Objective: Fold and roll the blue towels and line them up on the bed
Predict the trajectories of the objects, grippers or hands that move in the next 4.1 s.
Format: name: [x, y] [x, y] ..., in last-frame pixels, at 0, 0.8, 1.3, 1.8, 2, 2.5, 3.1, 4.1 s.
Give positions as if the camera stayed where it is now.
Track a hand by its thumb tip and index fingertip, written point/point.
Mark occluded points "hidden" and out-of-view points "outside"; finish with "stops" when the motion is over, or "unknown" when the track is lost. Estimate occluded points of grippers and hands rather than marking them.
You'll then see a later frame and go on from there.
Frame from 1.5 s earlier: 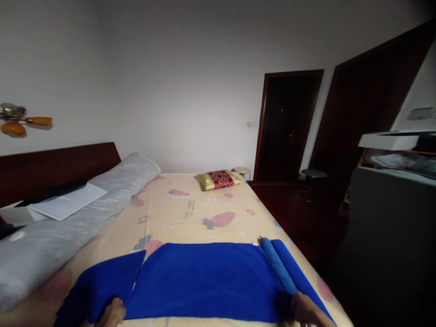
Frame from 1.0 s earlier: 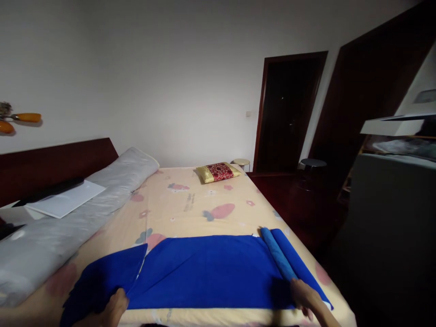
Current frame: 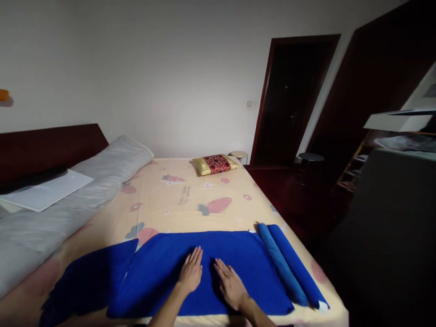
blue towel: [204, 272] [201, 267] [200, 268] [197, 266] [199, 263] [200, 267] [200, 265] [201, 269]
left hand: [199, 268]/[202, 251] [152, 246]/[149, 240] [150, 243]/[151, 243] [141, 236]/[138, 235] [166, 236]/[167, 228] [160, 245]/[158, 237] [156, 252]/[153, 244] [123, 293]/[129, 286]
right hand: [223, 287]/[214, 266] [245, 247]/[249, 237] [245, 246]/[248, 237] [246, 246]/[248, 237] [234, 244]/[235, 234] [239, 242]/[243, 232] [248, 242]/[256, 232] [268, 289]/[271, 276]

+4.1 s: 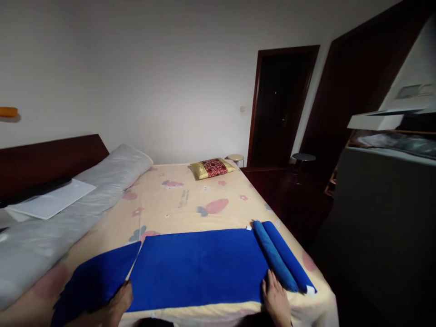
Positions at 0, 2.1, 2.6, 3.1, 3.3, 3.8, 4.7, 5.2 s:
blue towel: [201, 266] [207, 258] [206, 259] [201, 244] [208, 241] [209, 264] [212, 262] [208, 274]
left hand: [127, 292]/[133, 286] [196, 237]/[196, 232] [197, 236]/[198, 234] [181, 211]/[181, 215] [168, 214]/[166, 219] [164, 236]/[166, 228] [170, 248]/[169, 242] [167, 249]/[166, 241]
right hand: [263, 281]/[266, 270] [192, 245]/[193, 237] unknown

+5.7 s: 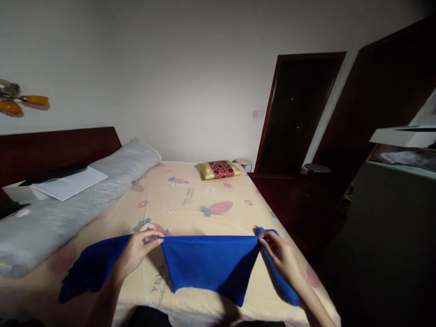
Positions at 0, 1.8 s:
blue towel: [210, 263] [211, 242]

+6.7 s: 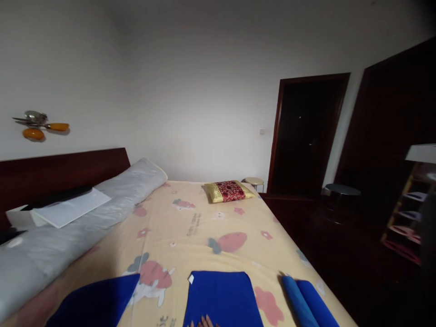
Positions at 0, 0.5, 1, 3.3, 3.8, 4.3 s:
blue towel: [222, 304] [218, 298] [221, 302] hidden outside outside
right hand: outside/[228, 301] [227, 299]/[224, 284] [222, 297]/[219, 280] unknown

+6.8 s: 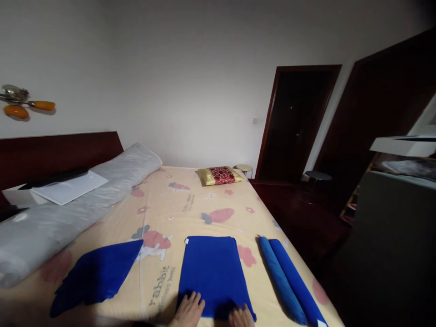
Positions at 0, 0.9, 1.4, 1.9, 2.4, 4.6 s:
left hand: [194, 318]/[204, 302] [188, 305]/[197, 291] [187, 317]/[198, 294] [186, 317]/[196, 294] [183, 317]/[196, 294] [183, 302]/[193, 287]
right hand: [232, 319]/[228, 320] [243, 310]/[234, 302] [246, 315]/[233, 302] [245, 315]/[233, 302] [245, 318]/[233, 302] [244, 310]/[234, 294]

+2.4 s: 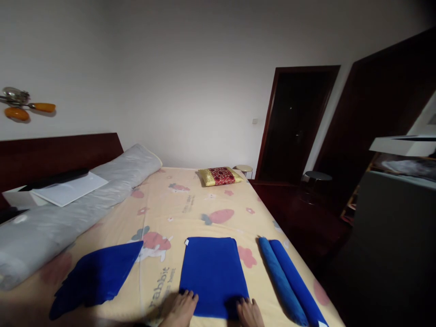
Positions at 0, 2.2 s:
left hand: [184, 319]/[197, 295] [183, 303]/[194, 288]

